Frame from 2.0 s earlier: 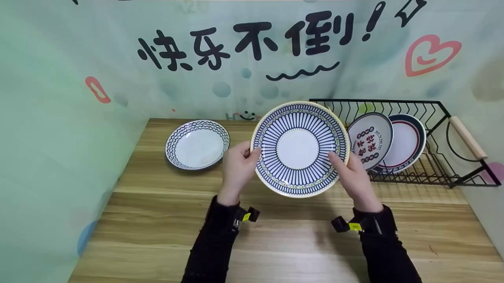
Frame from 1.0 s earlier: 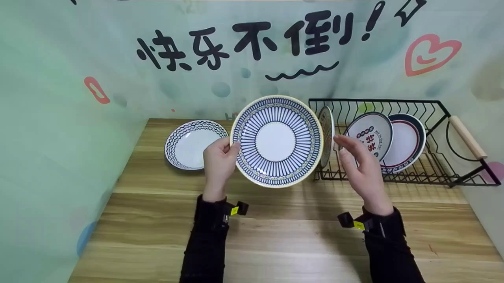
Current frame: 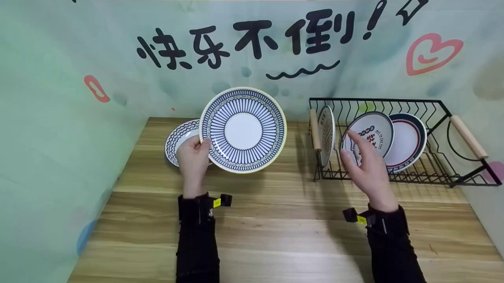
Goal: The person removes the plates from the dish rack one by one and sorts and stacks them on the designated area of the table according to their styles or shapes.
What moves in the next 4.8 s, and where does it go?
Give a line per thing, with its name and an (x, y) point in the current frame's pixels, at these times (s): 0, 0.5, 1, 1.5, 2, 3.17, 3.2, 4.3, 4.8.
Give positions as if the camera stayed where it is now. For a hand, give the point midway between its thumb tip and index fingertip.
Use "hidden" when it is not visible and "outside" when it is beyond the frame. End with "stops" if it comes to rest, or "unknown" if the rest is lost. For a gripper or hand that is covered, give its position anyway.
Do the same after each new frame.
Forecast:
blue striped plate with yellow rim: (243, 130) (233, 129) (222, 130) (211, 131) (203, 133) (195, 140) stops
left hand: (208, 132) (200, 133) (191, 136) (183, 138) (178, 143) (174, 151) (174, 151) (174, 154) (167, 152)
right hand: (345, 135) (350, 134) (351, 135) (354, 135) (362, 134) (381, 131) (381, 131) (403, 130) (408, 130)

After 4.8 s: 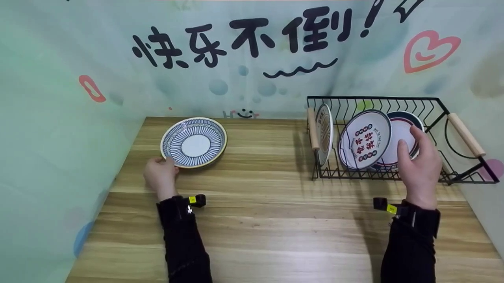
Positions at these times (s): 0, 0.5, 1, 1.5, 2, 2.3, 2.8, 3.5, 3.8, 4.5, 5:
left hand: (164, 152) (166, 139) (178, 132) (196, 130) (212, 128) (220, 128) (235, 130) (255, 136) (263, 141) (272, 147) (277, 148)
right hand: (406, 128) (411, 128) (412, 129) (415, 130) (419, 128) (421, 129) (421, 128) (414, 130) (413, 129) (414, 134) (419, 138)

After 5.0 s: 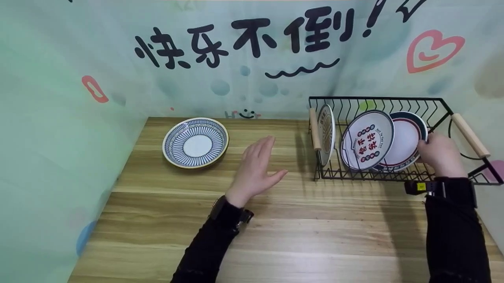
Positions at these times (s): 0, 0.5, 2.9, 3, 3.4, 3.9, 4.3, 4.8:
white plate with dark green rim and red ring: (402, 141) (407, 139) hidden (440, 110) (415, 111) (396, 114) (381, 117) (361, 120)
left hand: (279, 148) (282, 148) (271, 132) stops
right hand: (422, 139) (432, 137) unknown

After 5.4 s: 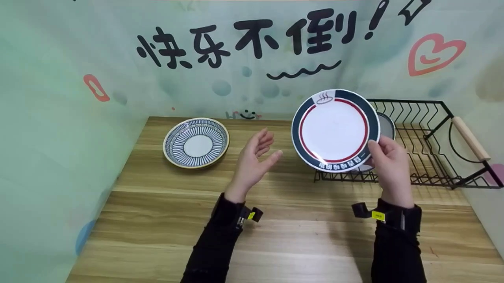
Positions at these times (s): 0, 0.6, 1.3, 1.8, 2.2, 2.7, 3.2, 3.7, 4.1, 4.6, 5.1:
white plate with dark green rim and red ring: (335, 130) (318, 137) (309, 144) (300, 143) (288, 134) (276, 131) (271, 134) (270, 139) (270, 142) (269, 147) (267, 149)
left hand: (273, 135) (274, 136) (273, 143) (264, 140) (252, 135) (243, 133) (241, 135) (242, 138) (244, 142) (244, 145) (244, 147)
right hand: (364, 133) (350, 139) (339, 142) (334, 142) (341, 135) (350, 131) (358, 130) (363, 130) (363, 130) (368, 129) (379, 127)

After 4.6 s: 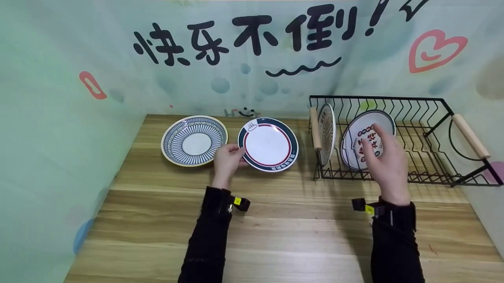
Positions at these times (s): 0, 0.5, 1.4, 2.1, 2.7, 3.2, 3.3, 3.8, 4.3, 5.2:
left hand: (243, 143) (243, 145) (245, 148) (245, 150) (243, 147) (246, 141) (247, 140) (254, 140) (259, 142) (271, 147)
right hand: (368, 127) (379, 125) (397, 125) (396, 127) (396, 129) (394, 131) (394, 131) (391, 132) (385, 139) (386, 144)

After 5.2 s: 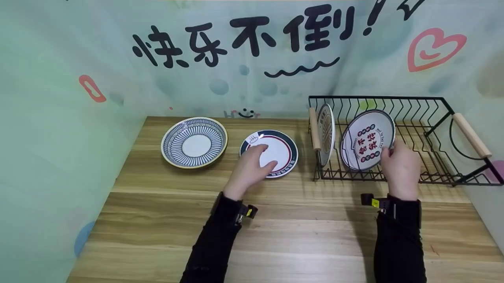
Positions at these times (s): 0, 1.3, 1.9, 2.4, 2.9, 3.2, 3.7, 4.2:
white plate with red Chinese characters: (369, 141) (371, 140) (384, 136) (394, 127) (396, 119) (396, 115) (382, 116) (362, 121)
left hand: (270, 148) (293, 157) (297, 158) (299, 158) (301, 157) (300, 156) (294, 151) (286, 144)
right hand: (386, 144) (392, 144) (409, 140) (423, 138) (423, 130) (421, 128) (409, 128) (394, 129)

